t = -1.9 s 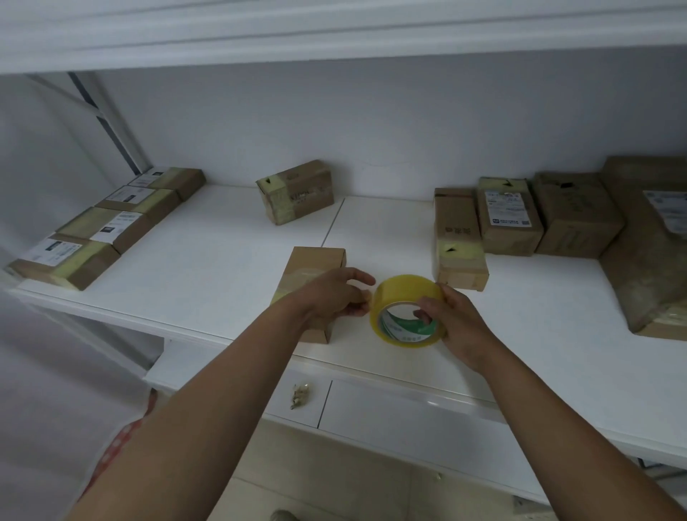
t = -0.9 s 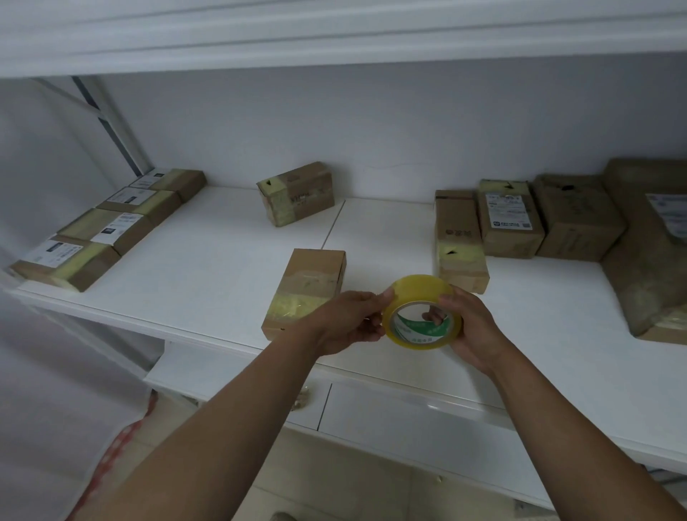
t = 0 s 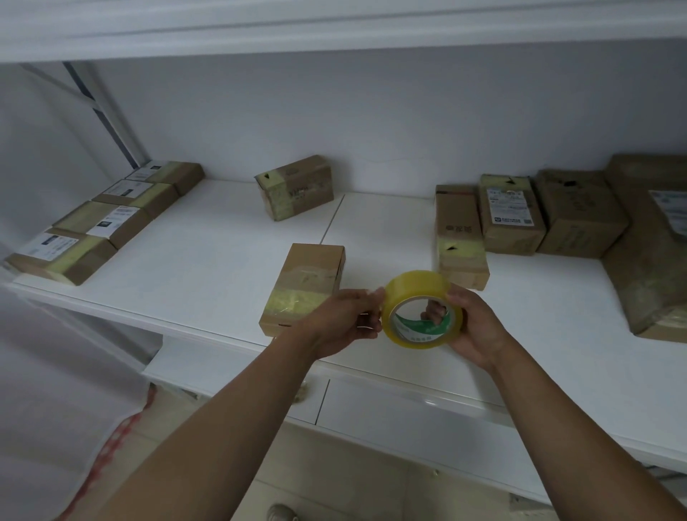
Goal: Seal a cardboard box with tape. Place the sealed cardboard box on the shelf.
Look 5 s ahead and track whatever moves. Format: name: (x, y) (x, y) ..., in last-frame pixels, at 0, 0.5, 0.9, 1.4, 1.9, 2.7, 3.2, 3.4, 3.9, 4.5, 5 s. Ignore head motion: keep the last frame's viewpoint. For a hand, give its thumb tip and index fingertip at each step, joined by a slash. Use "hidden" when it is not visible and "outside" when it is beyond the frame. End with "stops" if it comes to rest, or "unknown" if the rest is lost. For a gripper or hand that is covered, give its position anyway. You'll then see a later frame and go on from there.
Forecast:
yellow tape roll: (421, 310) (441, 325) (446, 332) (433, 350) (427, 346) (428, 344) (429, 347) (425, 335) stops
flat cardboard box: (304, 288) (304, 288) (304, 288) (304, 288) (304, 288) (304, 288) (304, 288) (304, 288) (283, 275) (193, 249) (107, 237)
left hand: (382, 289)/(376, 312) (377, 316)/(374, 331) (367, 339)/(371, 343) (369, 330)/(361, 347) (365, 329)/(338, 312) (356, 360)/(363, 331) (346, 361)/(345, 350) (337, 316)/(335, 316) (286, 284)/(258, 292) (225, 261)/(228, 269) (152, 258)/(159, 257)
right hand: (444, 300)/(431, 295) (422, 313)/(437, 315) (423, 319)/(442, 318) (381, 330)/(392, 320) (380, 339)/(382, 336) (381, 340)/(382, 332) (374, 340)/(384, 338) (358, 304)/(374, 312) (286, 280)/(315, 282) (218, 272)/(267, 254) (175, 254)/(188, 233)

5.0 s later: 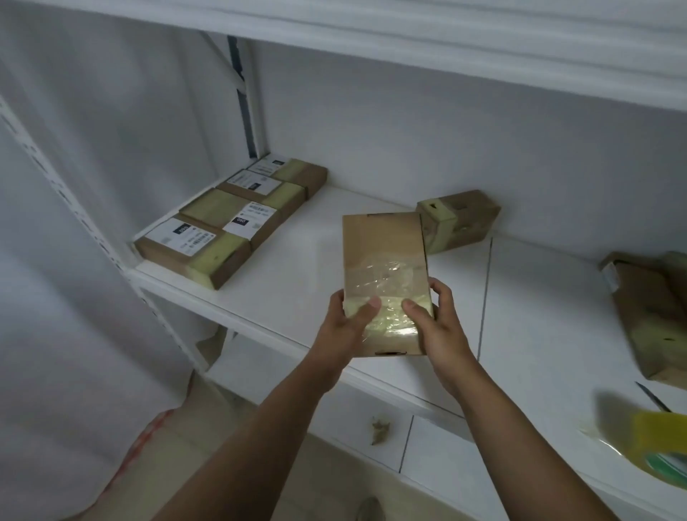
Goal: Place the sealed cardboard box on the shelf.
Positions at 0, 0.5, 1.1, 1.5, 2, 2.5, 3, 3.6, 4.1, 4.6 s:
flat cardboard box: (386, 284) (329, 241) (262, 209) (253, 202) (262, 196) (263, 207) (301, 224) (325, 256) (333, 225) (352, 193)
left hand: (377, 300)/(364, 293) (321, 258)/(304, 249) (252, 210)/(256, 215) (248, 210)/(273, 216) (247, 200)/(260, 205) (234, 205)/(260, 218) (235, 213)/(265, 236) (247, 231)/(247, 212) stops
right hand: (404, 300)/(420, 277) (335, 262)/(354, 237) (271, 218)/(280, 223) (253, 197)/(276, 201) (286, 198)/(265, 199) (283, 204)/(266, 209) (308, 226)/(340, 237) (331, 256)/(352, 281) (290, 243)/(309, 228) (306, 201)/(320, 205)

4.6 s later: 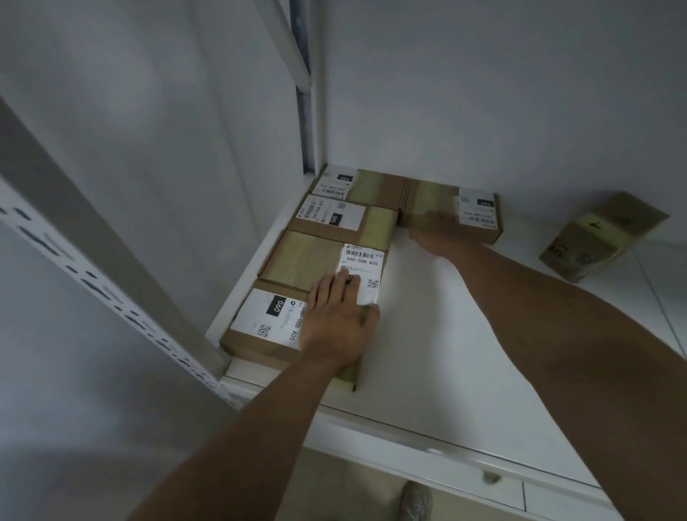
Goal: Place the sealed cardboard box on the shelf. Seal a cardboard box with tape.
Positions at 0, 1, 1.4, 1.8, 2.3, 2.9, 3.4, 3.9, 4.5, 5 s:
narrow printed cardboard box: (602, 236) (630, 239) (613, 235) (623, 238) (637, 236) outside outside outside outside outside
left hand: (371, 301)/(354, 273) (551, 337)/(522, 318) (559, 414)/(523, 391) (548, 435)/(503, 412) (558, 426)/(499, 402) outside outside outside outside outside
right hand: (409, 233)/(418, 232) (599, 275)/(605, 245) (620, 258)/(634, 257) (605, 265)/(581, 277) (624, 307)/(608, 266) outside outside outside outside outside

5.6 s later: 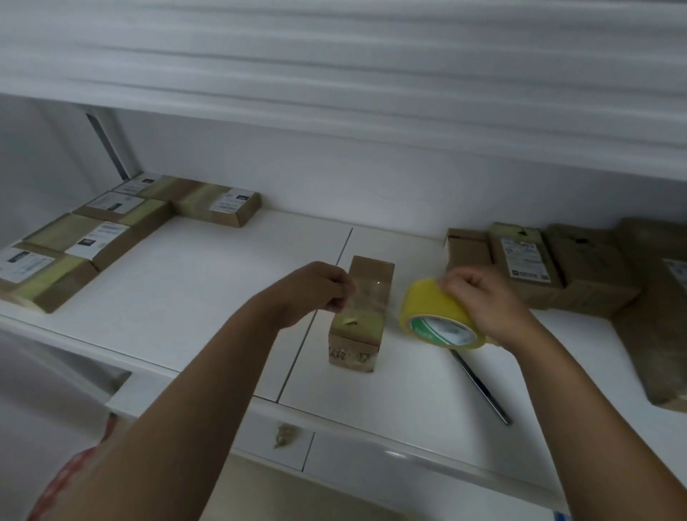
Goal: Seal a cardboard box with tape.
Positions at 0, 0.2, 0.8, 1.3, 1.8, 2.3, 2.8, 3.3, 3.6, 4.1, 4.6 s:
yellow tape roll: (441, 316) (436, 314) (422, 327) (418, 328) (416, 331) (421, 333) (424, 337) (424, 338) (422, 342) (438, 352) (433, 351)
left hand: (347, 291)/(352, 298) (348, 295)/(352, 301) (335, 305)/(336, 314) (338, 308)/(336, 299) (338, 312)/(343, 292) (351, 308)/(347, 301) (356, 312)/(351, 300) (387, 306)/(380, 280) (391, 314)/(386, 285) (397, 319)/(395, 291) (388, 354)/(387, 301)
right hand: (438, 278)/(445, 301) (430, 277)/(437, 298) (410, 289)/(425, 314) (396, 285)/(409, 305) (398, 290)/(413, 311) (402, 292)/(418, 314) (406, 294)/(419, 316) (413, 294)/(418, 320) (416, 338)/(423, 306) (456, 361)/(441, 330) (443, 354)/(433, 315)

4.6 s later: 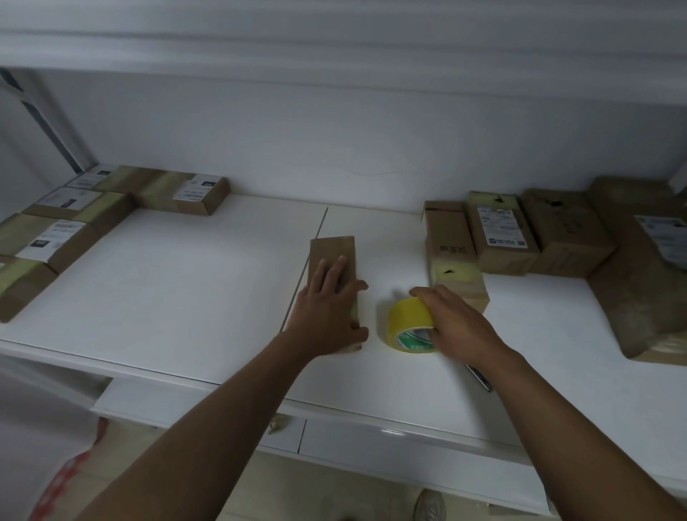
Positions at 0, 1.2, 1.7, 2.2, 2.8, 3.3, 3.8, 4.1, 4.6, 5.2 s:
yellow tape roll: (412, 325) (356, 288) (356, 286) (359, 289) (384, 290) (385, 293) (381, 289) (392, 294) (394, 301) (394, 302)
narrow printed cardboard box: (333, 292) (316, 297) (319, 296) (319, 296) (325, 296) stops
left hand: (367, 333)/(363, 280) (307, 312)/(306, 287) (297, 295)/(304, 290) (292, 298)/(304, 292) (294, 299)/(305, 293) (318, 279)/(307, 268) (321, 276)/(311, 263) (331, 279)/(312, 263) (343, 287)/(336, 258) (358, 276)/(334, 252)
right hand: (423, 328)/(411, 289) (371, 287)/(374, 286) (366, 291)/(370, 281) (371, 296)/(376, 284) (390, 293)/(400, 281) (372, 304)/(373, 303) (378, 297)/(379, 298) (388, 303)/(389, 305) (387, 310)/(389, 315) (386, 314)/(390, 323)

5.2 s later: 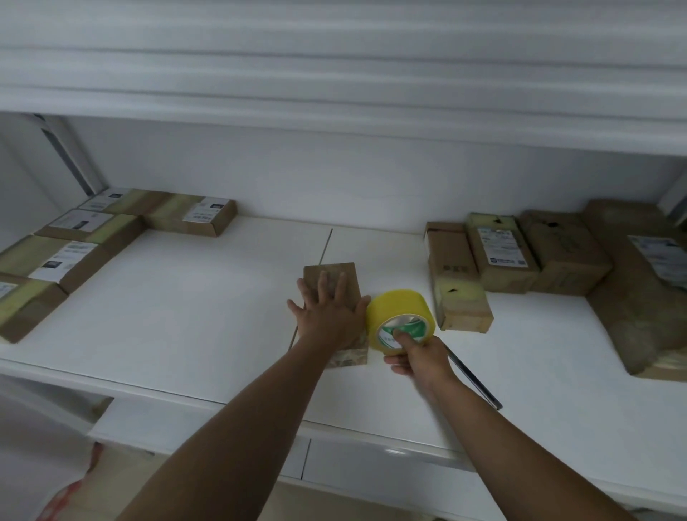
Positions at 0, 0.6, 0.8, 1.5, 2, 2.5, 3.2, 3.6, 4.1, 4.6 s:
yellow tape roll: (400, 321) (394, 298) (379, 298) (375, 301) (392, 300) (382, 301) (415, 313) (415, 318) (411, 325) (368, 315)
narrow printed cardboard box: (335, 314) (368, 318) (364, 319) (349, 320) (352, 316) (352, 317) (352, 314) (356, 314) (352, 314) (327, 314)
left hand: (366, 295)/(341, 273) (361, 283)/(356, 274) (362, 291)/(350, 279) (337, 295)/(341, 284) (339, 290)/(340, 280) (338, 291)/(340, 295) (347, 291)/(334, 294) (360, 288)/(341, 260) (371, 292)/(354, 278) (325, 287)/(315, 274)
right hand: (393, 333)/(397, 341) (403, 302)/(406, 305) (375, 306)/(383, 307) (378, 301)/(380, 302) (388, 304)/(396, 304) (373, 308)/(382, 305) (421, 311)/(414, 313) (421, 319)/(417, 335) (407, 330)/(407, 349) (371, 329)/(376, 331)

